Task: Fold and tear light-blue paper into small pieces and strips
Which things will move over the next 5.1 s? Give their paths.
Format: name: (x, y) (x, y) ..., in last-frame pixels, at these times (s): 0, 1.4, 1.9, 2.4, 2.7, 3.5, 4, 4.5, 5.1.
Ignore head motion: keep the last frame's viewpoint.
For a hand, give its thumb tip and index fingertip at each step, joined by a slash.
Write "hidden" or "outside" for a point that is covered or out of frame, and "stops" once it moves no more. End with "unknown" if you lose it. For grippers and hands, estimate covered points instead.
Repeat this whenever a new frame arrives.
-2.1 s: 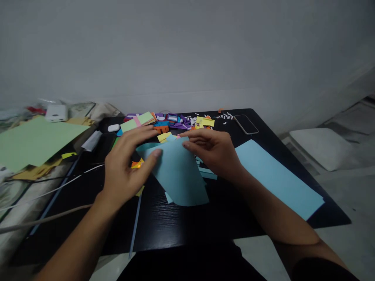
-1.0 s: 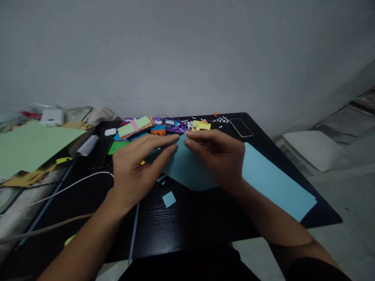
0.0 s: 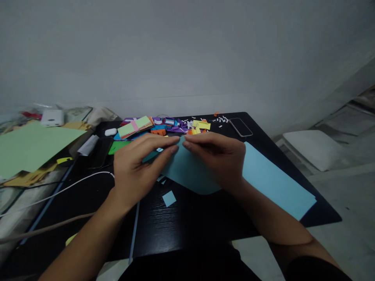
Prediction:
light-blue paper sheet: (189, 168) (191, 151) (192, 150) (179, 156) (177, 199) (169, 154) (186, 151) (174, 166) (176, 165)
left hand: (175, 148)/(183, 141) (158, 128)/(153, 123) (167, 131)/(166, 133) (159, 128)/(157, 136) (182, 151)/(167, 164) (154, 133)/(150, 133) (169, 140)/(161, 138) (177, 142)/(167, 134) (174, 144)/(173, 139)
right hand: (185, 143)/(184, 140) (209, 117)/(215, 108) (210, 116)/(216, 107) (203, 120)/(205, 113) (178, 151)/(182, 146) (199, 140)/(204, 140) (191, 138)/(193, 131) (182, 146)/(178, 137) (186, 142)/(178, 137)

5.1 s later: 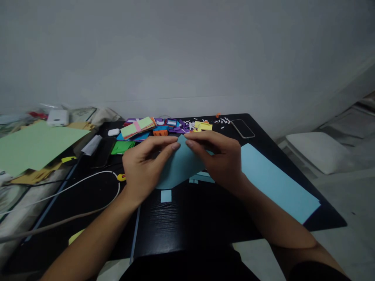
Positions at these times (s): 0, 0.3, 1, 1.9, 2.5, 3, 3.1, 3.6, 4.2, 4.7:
light-blue paper sheet: (179, 165) (178, 163) (178, 163) (177, 168) (168, 150) (167, 146) (167, 147) (168, 149) (169, 144) (182, 185)
left hand: (177, 144)/(176, 139) (177, 145)/(177, 138) (177, 145)/(177, 137) (178, 145)/(177, 146) (147, 123)/(144, 123) (140, 120)/(138, 121) (138, 119)/(136, 120) (139, 119)/(137, 121) (139, 119)/(137, 120) (169, 139)/(167, 137)
right hand: (188, 142)/(181, 137) (190, 141)/(180, 139) (190, 142)/(180, 140) (186, 146)/(179, 136) (198, 131)/(199, 126) (195, 129)/(196, 127) (193, 130)/(196, 131) (197, 125)/(197, 130) (193, 128)/(194, 133) (184, 155)/(192, 157)

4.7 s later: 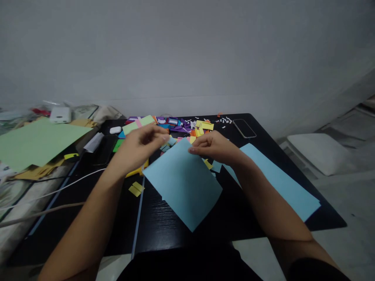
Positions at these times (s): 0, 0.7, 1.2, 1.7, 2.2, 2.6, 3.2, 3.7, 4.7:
light-blue paper sheet: (184, 183) (196, 203) (202, 226) (201, 224) (194, 205) (195, 211) (192, 226) (190, 220) (191, 207)
left hand: (172, 137)/(169, 135) (169, 173)/(164, 179) (193, 217)/(198, 203) (194, 222)/(197, 202) (194, 238)/(200, 223) (173, 217)/(181, 205) (177, 200)/(178, 198) (173, 196)/(175, 191) (183, 210)/(184, 195)
right hand: (186, 153)/(194, 155) (208, 181)/(218, 187) (204, 196)/(206, 201) (218, 195)/(221, 202) (210, 251)/(196, 242) (215, 205)/(209, 198) (204, 195)/(200, 194) (199, 190)/(196, 190) (216, 238)/(208, 229)

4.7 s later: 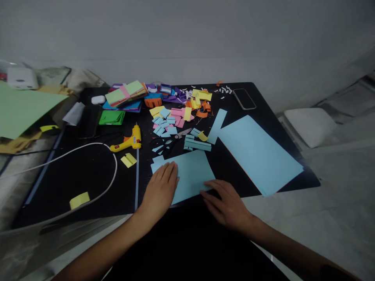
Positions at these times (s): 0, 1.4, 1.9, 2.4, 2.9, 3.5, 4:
left hand: (178, 178)/(178, 166) (170, 214)/(180, 199) (149, 221)/(164, 207) (153, 219)/(164, 209) (158, 172)/(154, 164) (166, 165)/(161, 159) (162, 163)/(162, 157)
right hand: (207, 199)/(201, 192) (193, 176)/(190, 158) (193, 176)/(190, 159) (169, 201)/(170, 203) (183, 198)/(184, 202) (172, 163)/(170, 155) (172, 160)/(167, 159)

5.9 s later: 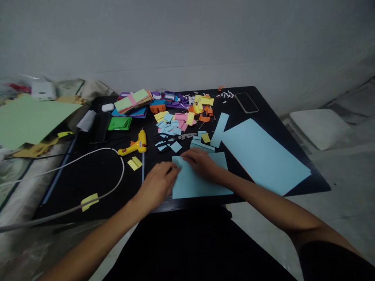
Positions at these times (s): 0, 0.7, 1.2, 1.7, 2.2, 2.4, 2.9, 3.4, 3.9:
left hand: (174, 174)/(182, 169) (166, 209)/(180, 200) (166, 206)/(176, 196) (183, 210)/(187, 197) (178, 208)/(187, 198) stops
right hand: (184, 157)/(180, 158) (184, 158)/(179, 158) (184, 157)/(179, 157) (185, 157)/(180, 158) (191, 173)/(184, 174) (199, 195)/(188, 195) (226, 200)/(219, 195) (226, 194)/(221, 191) (195, 194)/(195, 199)

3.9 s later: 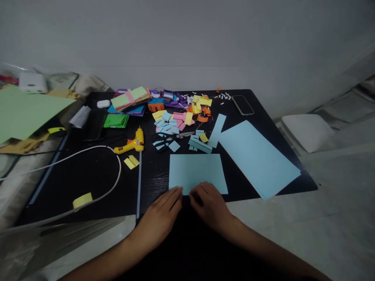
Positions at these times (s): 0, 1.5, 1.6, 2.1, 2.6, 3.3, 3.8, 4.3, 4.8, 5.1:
light-blue paper sheet: (197, 173) (191, 179) (186, 176) (196, 151) (193, 126) (189, 130) (181, 142) (188, 135) (178, 159) (175, 161)
left hand: (175, 207)/(184, 196) (179, 203)/(186, 200) (179, 193)/(185, 192) (180, 137)/(185, 140) (143, 111)/(143, 117) (155, 101)/(146, 89) (175, 113)/(170, 114) (173, 114)/(170, 114) (177, 123)/(173, 130) (173, 120)/(172, 124)
right hand: (192, 193)/(192, 198) (209, 198)/(204, 197) (208, 189)/(204, 190) (201, 134)/(201, 136) (204, 105)/(207, 108) (216, 97)/(200, 111) (174, 126)/(163, 119) (176, 120)/(184, 110) (177, 124)/(183, 121) (180, 127)/(183, 127)

